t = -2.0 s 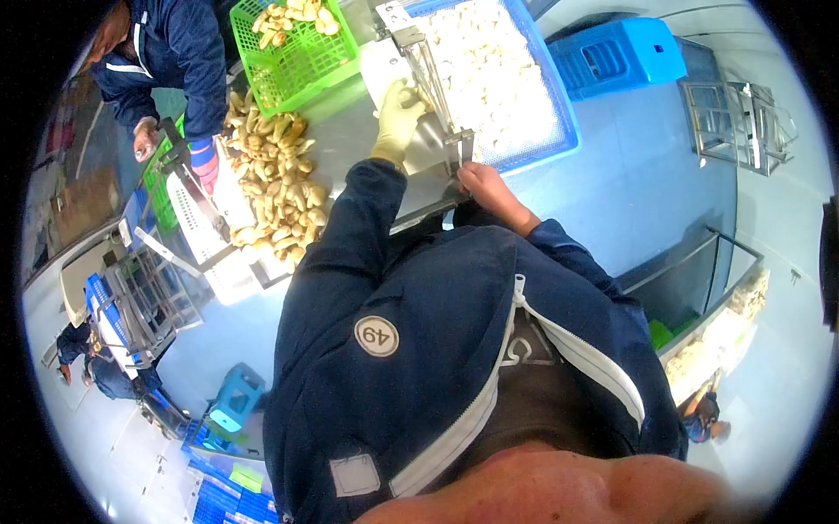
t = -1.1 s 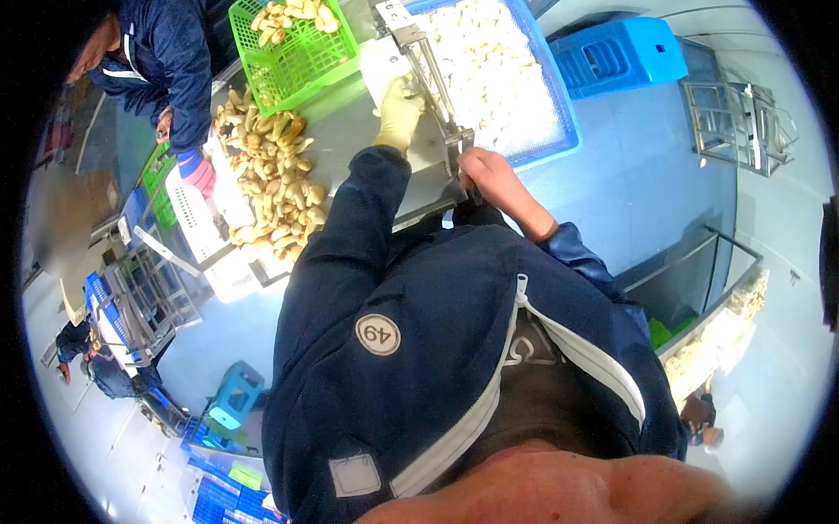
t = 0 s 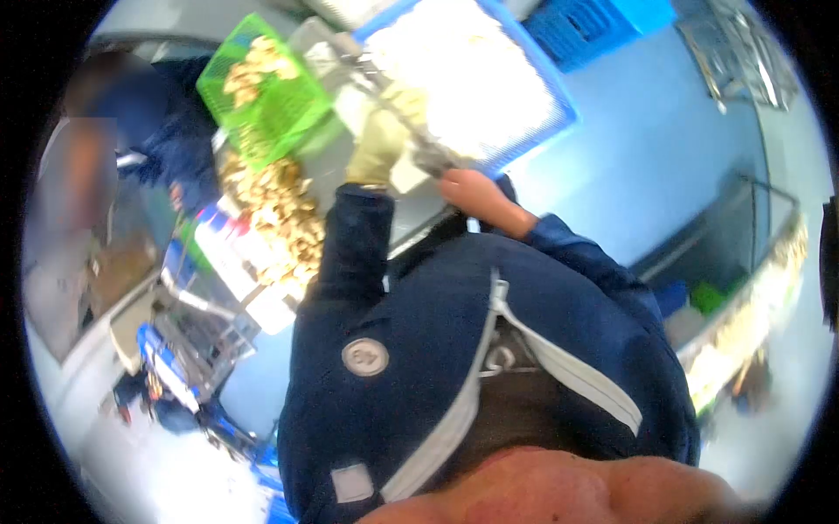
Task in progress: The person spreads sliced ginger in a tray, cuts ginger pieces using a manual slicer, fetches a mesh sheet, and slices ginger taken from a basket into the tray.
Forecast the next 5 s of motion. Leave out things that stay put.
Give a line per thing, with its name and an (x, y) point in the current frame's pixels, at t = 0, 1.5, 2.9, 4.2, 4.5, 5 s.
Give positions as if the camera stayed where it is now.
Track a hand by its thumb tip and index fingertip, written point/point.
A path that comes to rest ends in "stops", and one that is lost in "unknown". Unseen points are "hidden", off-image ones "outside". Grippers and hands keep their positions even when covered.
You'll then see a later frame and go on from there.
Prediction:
left hand: (397, 94)/(409, 82) (364, 129)/(360, 106) (402, 128)/(390, 116) (405, 131)/(398, 116) (406, 128)/(399, 113) (404, 128)/(393, 111)
right hand: (444, 190)/(449, 190) (436, 181)/(447, 192) (438, 178)/(446, 191) (443, 181)/(451, 195) (435, 174)/(442, 191) (431, 172)/(438, 190)

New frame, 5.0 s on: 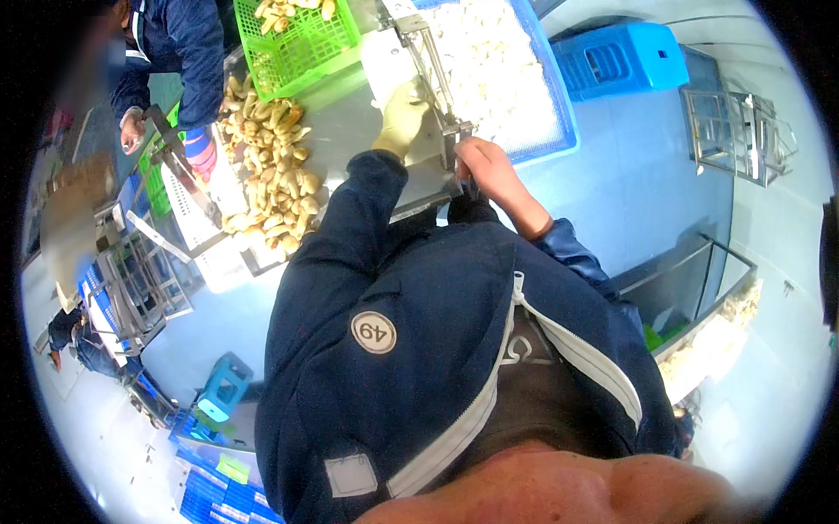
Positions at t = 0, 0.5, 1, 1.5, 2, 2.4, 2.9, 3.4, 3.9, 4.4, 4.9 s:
metal slicer lever: (438, 92) (438, 97) (433, 99) (441, 95) (422, 109) stops
pile of ginger slices: (489, 67) (489, 67) (489, 67) (489, 67) (484, 67) (474, 72) (473, 78) (475, 82) (476, 94) stops
left hand: (425, 103)/(418, 85) (431, 96)/(425, 87) (446, 90)/(450, 80) (414, 76)/(403, 61) (404, 78)/(400, 71) (408, 78)/(403, 70) (393, 82)/(388, 74) stops
right hand: (462, 146)/(460, 167) (460, 165)/(460, 172) (452, 171)/(456, 173) (481, 146)/(476, 157) (442, 87)/(437, 75) (492, 104)/(493, 86) (525, 104)/(529, 92) (515, 119)/(510, 106) (550, 132)/(550, 122) (538, 119)/(543, 108) (511, 97)/(516, 94)

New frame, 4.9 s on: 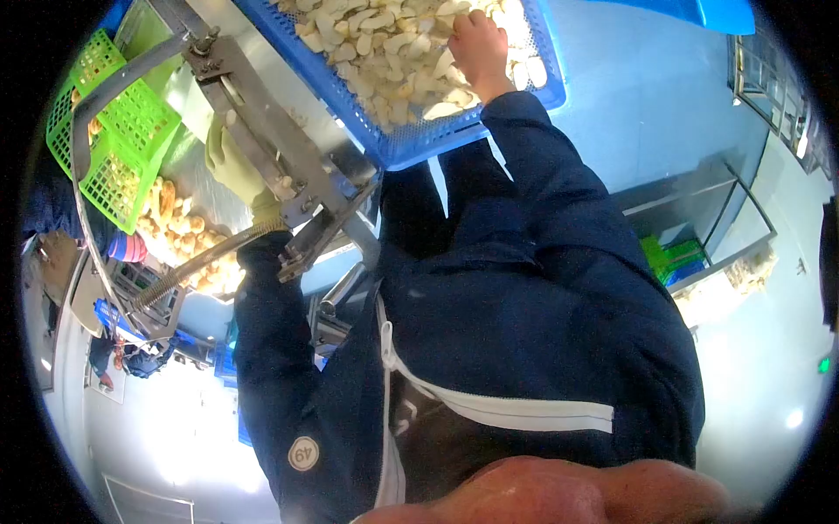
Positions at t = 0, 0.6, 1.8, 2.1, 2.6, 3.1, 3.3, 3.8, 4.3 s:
pile of ginger slices: (404, 42) (412, 45) (415, 26) (400, 22) (395, 23) (403, 6) (401, 5) (396, 13) (395, 24)
right hand: (453, 34)/(462, 26) (411, 122)/(410, 117) (331, 22)/(340, 18) outside outside (321, 34)/(313, 28) (328, 52)/(326, 47) (485, 31)/(495, 23) (508, 63)/(517, 47)

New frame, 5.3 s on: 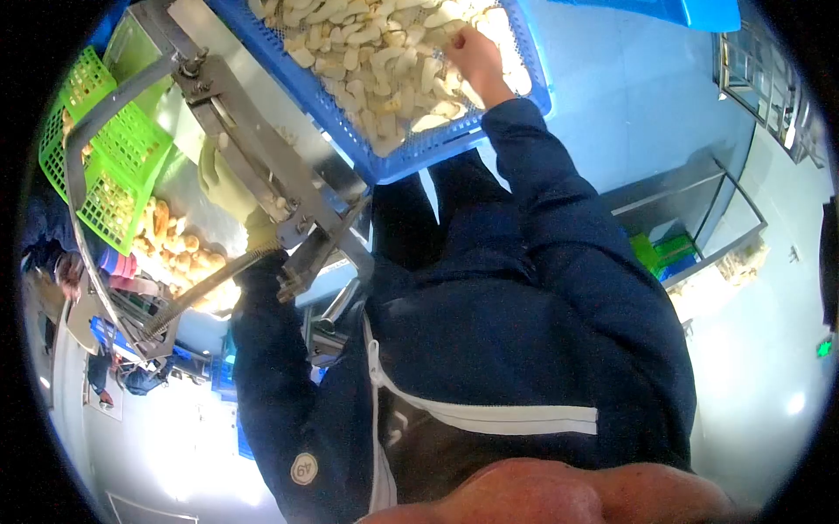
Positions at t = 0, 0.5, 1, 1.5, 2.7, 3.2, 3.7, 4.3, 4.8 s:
pile of ginger slices: (388, 50) (392, 53) (392, 53) (391, 52) (391, 52) (393, 53) (394, 55) (378, 37) (384, 32)
left hand: (218, 151)/(212, 139) (218, 154)/(211, 141) (219, 151)/(215, 138) (223, 146)/(217, 137) (223, 145)/(216, 137) (217, 152)/(212, 140) (216, 151)/(208, 137) (222, 148)/(219, 129) (239, 170)/(214, 148)
right hand: (443, 50)/(458, 45) (493, 91)/(496, 84) (440, 109)/(440, 98) (458, 96)/(459, 94) (451, 77)/(457, 68) (439, 106)/(439, 91) (452, 54)/(452, 45) (427, 68)/(429, 52) (419, 201)/(420, 189)

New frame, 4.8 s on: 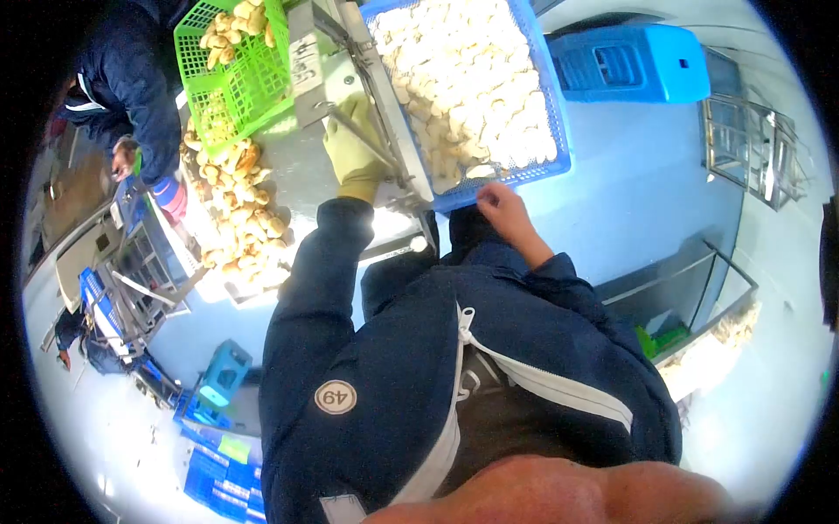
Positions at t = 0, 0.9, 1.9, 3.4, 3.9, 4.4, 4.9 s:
left hand: (375, 123)/(366, 100) (341, 340)/(336, 331) (328, 400)/(328, 394) (224, 409)/(226, 406) (214, 403)/(216, 401) (199, 396)/(201, 394) (219, 398)/(222, 395)
right hand: (482, 203)/(482, 197) (470, 253)/(473, 250) (269, 309)/(273, 304) (142, 384)/(137, 380) (130, 359)/(123, 353) (130, 351)/(124, 347) (117, 356)/(115, 352)

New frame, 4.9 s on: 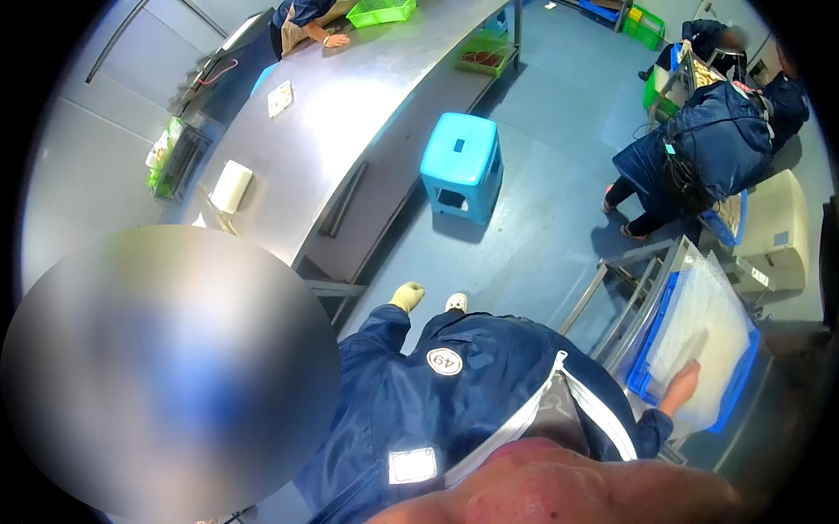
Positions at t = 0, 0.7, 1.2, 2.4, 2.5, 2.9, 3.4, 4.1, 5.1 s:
white mesh sheet: (701, 338) (746, 385) (743, 358) (446, 253) (413, 259) (335, 365) (293, 481) (286, 523) outside
left hand: (424, 290)/(423, 289) (415, 271)/(415, 269) (417, 261)/(418, 261) (400, 270)/(391, 242) (373, 291)/(359, 262) (308, 419)/(291, 391) (312, 510)/(300, 504) outside outside

